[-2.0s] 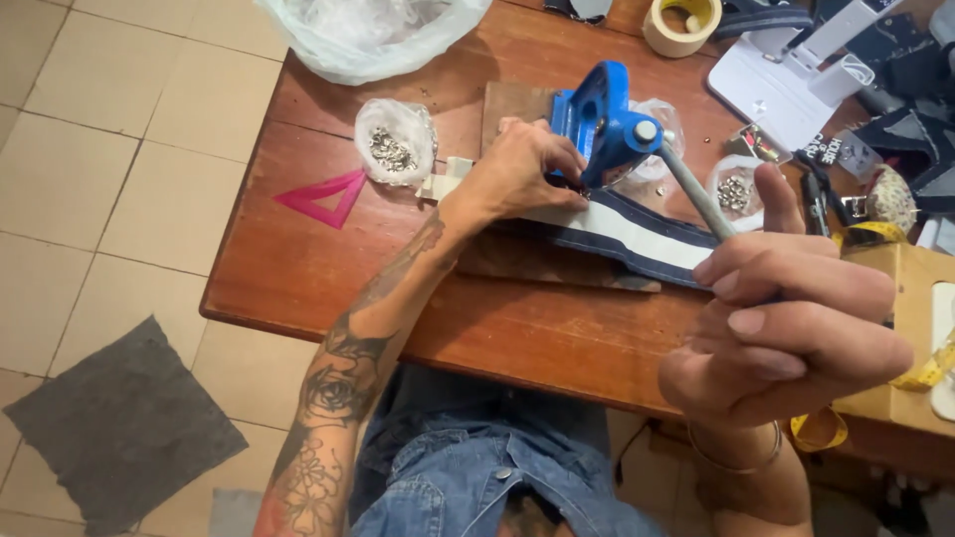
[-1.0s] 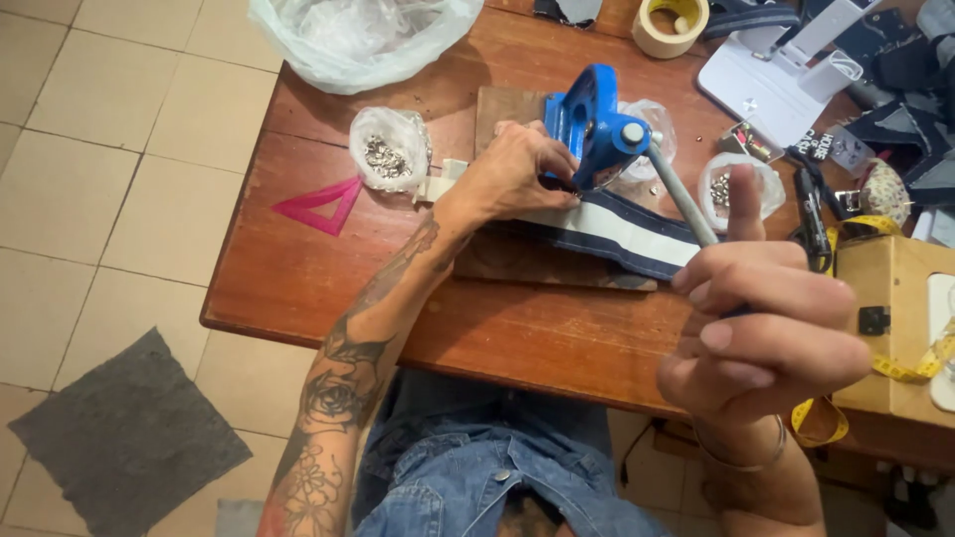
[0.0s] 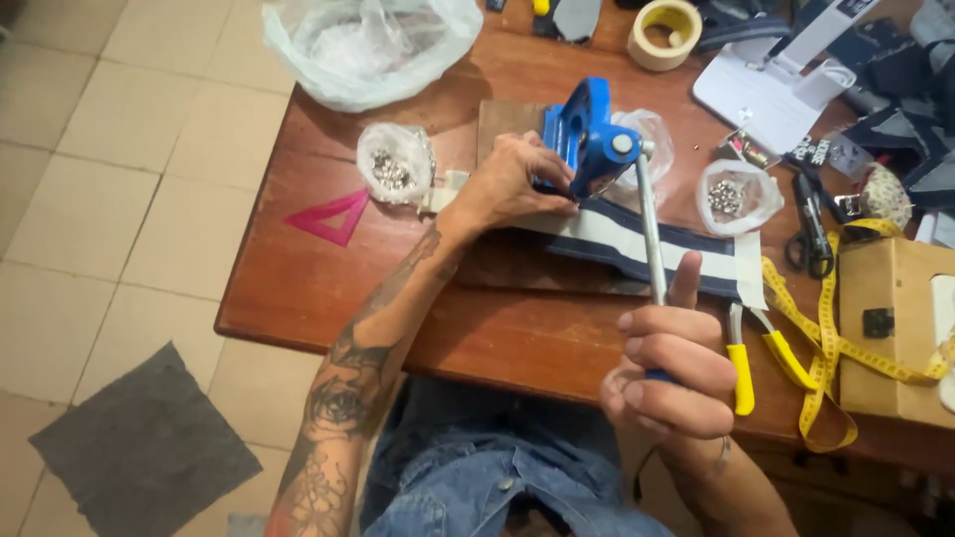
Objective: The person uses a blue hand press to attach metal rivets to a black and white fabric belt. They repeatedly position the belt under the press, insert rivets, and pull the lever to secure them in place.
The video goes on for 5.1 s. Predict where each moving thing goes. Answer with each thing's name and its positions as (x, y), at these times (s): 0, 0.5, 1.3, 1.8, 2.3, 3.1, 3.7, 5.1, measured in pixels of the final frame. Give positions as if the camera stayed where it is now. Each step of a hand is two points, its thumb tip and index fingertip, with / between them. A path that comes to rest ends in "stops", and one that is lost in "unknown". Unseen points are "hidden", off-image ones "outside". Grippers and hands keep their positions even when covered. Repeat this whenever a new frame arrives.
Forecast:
black and white fabric belt: (597, 230) (591, 232) (586, 249) (587, 295) (582, 310) (571, 313) (574, 312) (573, 277)
metal lever of the blue hand press: (655, 261) (722, 80) (675, 57) stops
left hand: (578, 213)/(569, 193) (545, 176)/(563, 163) (564, 218)/(564, 207) (563, 281)/(563, 273) (554, 297)/(556, 282) (556, 293)/(554, 286) (553, 298)/(558, 286) (491, 256)/(464, 241)
right hand: (626, 379)/(652, 400) (786, 102)/(804, 73) (589, 230)/(589, 216) (576, 278)/(568, 278) (572, 285)/(566, 284) (569, 301)/(570, 291) (570, 298)/(567, 286) (617, 268)/(649, 260)

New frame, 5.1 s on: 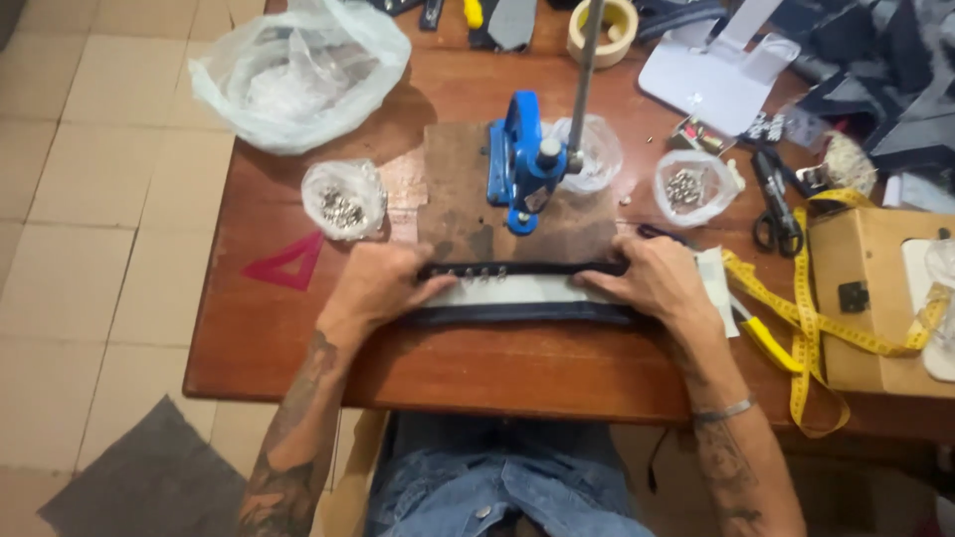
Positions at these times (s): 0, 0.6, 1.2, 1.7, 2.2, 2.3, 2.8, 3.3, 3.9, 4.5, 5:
black and white fabric belt: (537, 292) (552, 291) (565, 286) (566, 286) (563, 287) (562, 287) (563, 289) (552, 286) (552, 288) (565, 288) (565, 288)
left hand: (450, 283)/(422, 271) (410, 282)/(412, 257) (450, 291)/(455, 274) (454, 293)/(467, 279) (474, 291)/(493, 277) (472, 290)/(490, 276) (463, 289)/(481, 276) (379, 284)/(374, 254) (449, 282)/(454, 265) (320, 288)/(301, 262) (465, 344)/(467, 312)
right hand: (582, 277)/(614, 263) (593, 279)/(636, 272) (547, 288)/(537, 261) (533, 293)/(518, 268) (519, 298)/(501, 273) (522, 296)/(504, 272) (519, 300)/(499, 273) (585, 281)/(578, 254) (563, 309)/(552, 278) (660, 259)/(661, 242) (596, 150)/(593, 160)

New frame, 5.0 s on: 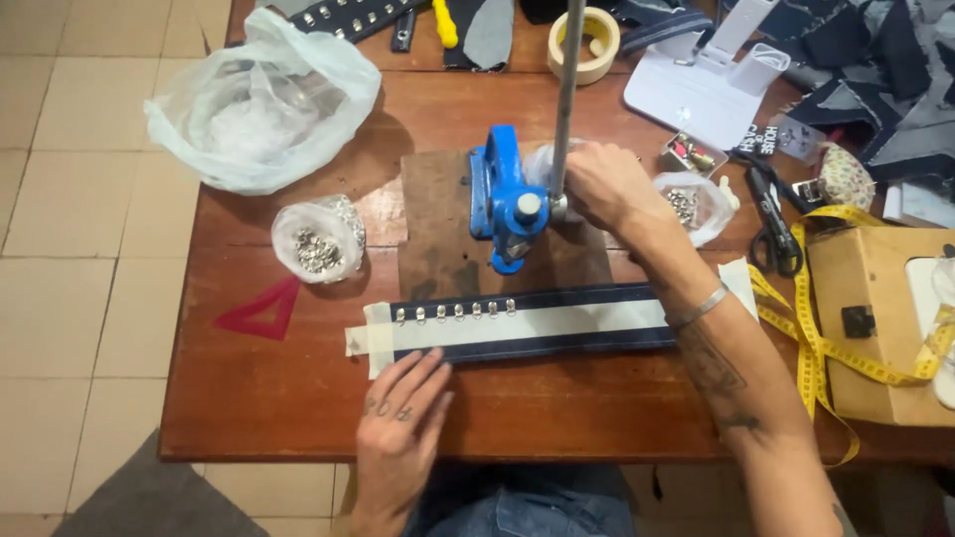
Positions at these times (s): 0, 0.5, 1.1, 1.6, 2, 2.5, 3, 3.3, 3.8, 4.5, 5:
black and white fabric belt: (555, 322) (555, 322) (546, 326) (547, 331) (539, 334) (531, 338) (537, 339) (537, 341) (535, 346) (534, 345) (528, 295)
left hand: (449, 395)/(448, 363) (443, 377)/(442, 350) (514, 318)/(507, 292) (515, 321)/(513, 300) (518, 319)/(508, 308) (517, 319)/(510, 309) (513, 327)/(510, 312) (509, 321)/(512, 308) (506, 320)/(504, 307) (507, 321)/(510, 308) (504, 269)/(496, 268)
right hand: (579, 174)/(577, 185) (542, 252)/(545, 236) (590, 338)/(599, 324) (532, 292)/(531, 262) (515, 315)/(517, 282) (517, 331)/(528, 283) (523, 312)/(547, 281) (517, 318)/(539, 282) (518, 317)/(542, 289) (515, 326)/(538, 293) (506, 259)/(547, 224)

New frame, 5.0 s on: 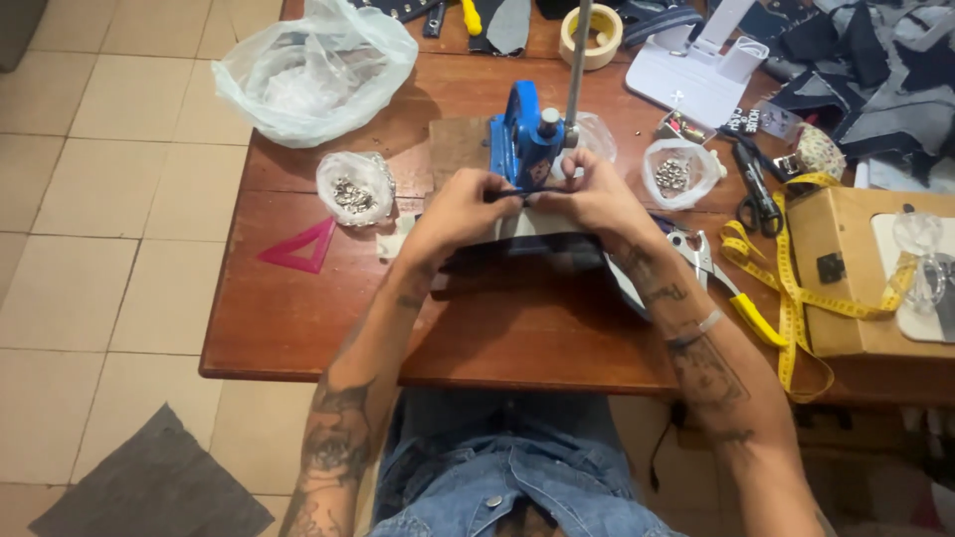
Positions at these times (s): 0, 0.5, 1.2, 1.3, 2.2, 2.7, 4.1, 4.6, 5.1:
small silver metal hook: hidden hidden hidden hidden hidden hidden (520, 274) (587, 280) (593, 237)
left hand: (522, 206)/(515, 208) (519, 201)/(509, 201) (532, 200)/(524, 184) stops
right hand: (524, 199)/(560, 170) (527, 194)/(560, 166) (529, 192)/(552, 170) (531, 198)/(541, 172) (643, 157)/(648, 141) (422, 181)/(438, 188) (519, 281)/(522, 267) (585, 288)/(587, 272) (597, 241)/(602, 234)

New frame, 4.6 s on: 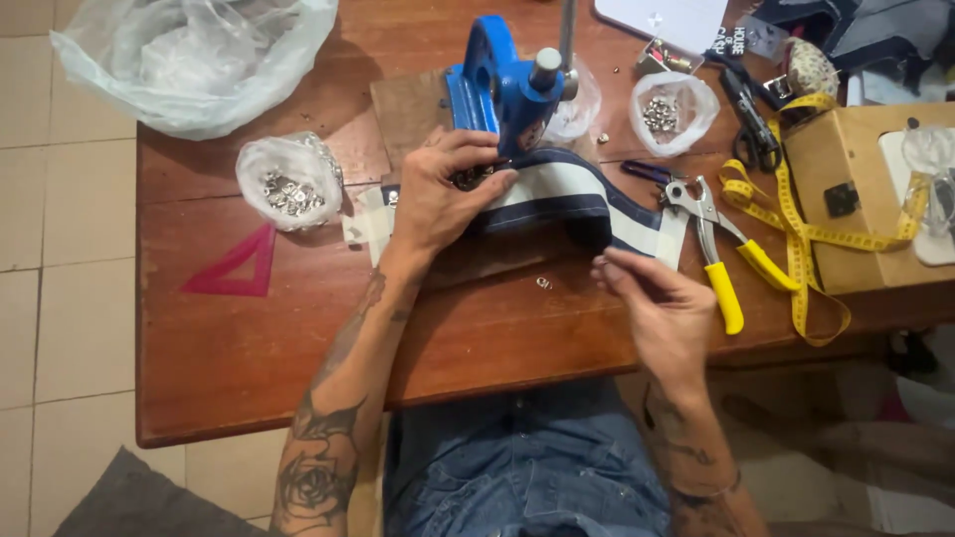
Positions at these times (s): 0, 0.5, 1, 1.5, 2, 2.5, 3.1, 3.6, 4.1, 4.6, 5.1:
black and white fabric belt: (552, 182) (545, 183) (535, 185) (538, 185) (543, 187) (536, 180) (514, 189) (522, 182) (553, 188) (539, 187) (523, 195)
small silver metal hook: (601, 258) (604, 207) (561, 217) (557, 232) (553, 246) (528, 190) (507, 158) (511, 162) stops
small silver rivet cap: hidden hidden hidden hidden hidden hidden hidden hidden hidden (663, 84) (521, 165)
left hand: (512, 174)/(505, 159) (509, 174)/(504, 158) (510, 174)/(508, 158) (509, 175)/(507, 159) (509, 176)/(507, 160) (510, 177)/(507, 156) (509, 180)/(512, 152) (511, 190)/(510, 155) stops
right hand: (600, 268)/(600, 249) (611, 212)/(614, 202) (568, 219)/(577, 212) (548, 264)/(558, 255) (552, 250)/(564, 227) (536, 195)/(552, 183) (516, 158)/(559, 160) (533, 183)/(563, 183) (665, 110)/(656, 104) (663, 94)/(660, 83) (530, 167)/(533, 167)

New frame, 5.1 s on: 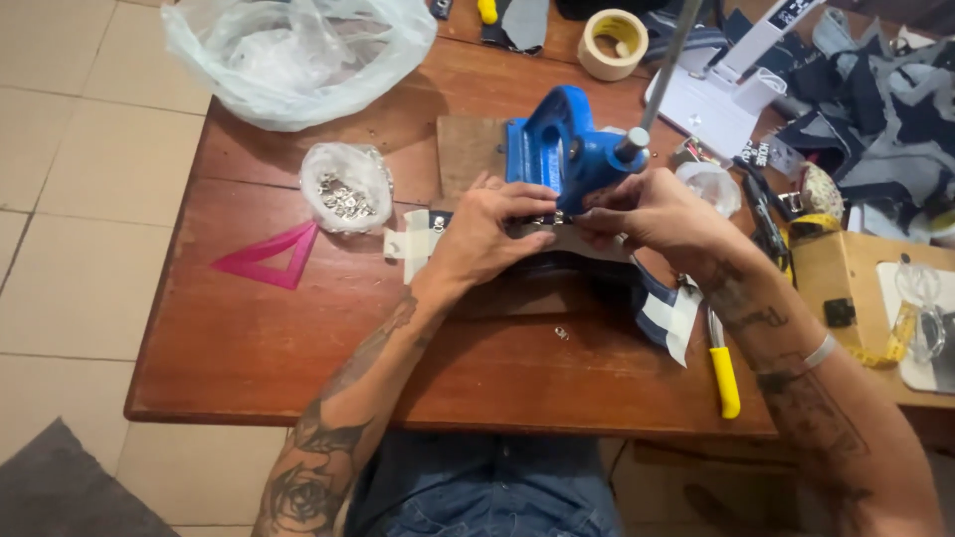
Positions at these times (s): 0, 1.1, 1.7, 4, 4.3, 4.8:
metal lever of the blue hand press: (675, 48) (675, 48) (675, 48) (779, 116) (773, 167) (747, 233)
left hand: (552, 239)/(562, 209) (551, 236)/(563, 209) (550, 241)/(561, 212) (561, 215)/(565, 215) (559, 212)/(565, 212) (561, 220)/(564, 210)
right hand: (584, 223)/(585, 223) (567, 219)/(575, 216) (574, 221)/(574, 218) (928, 59)/(856, 66) outside/(913, 170) (903, 367)/(863, 323)

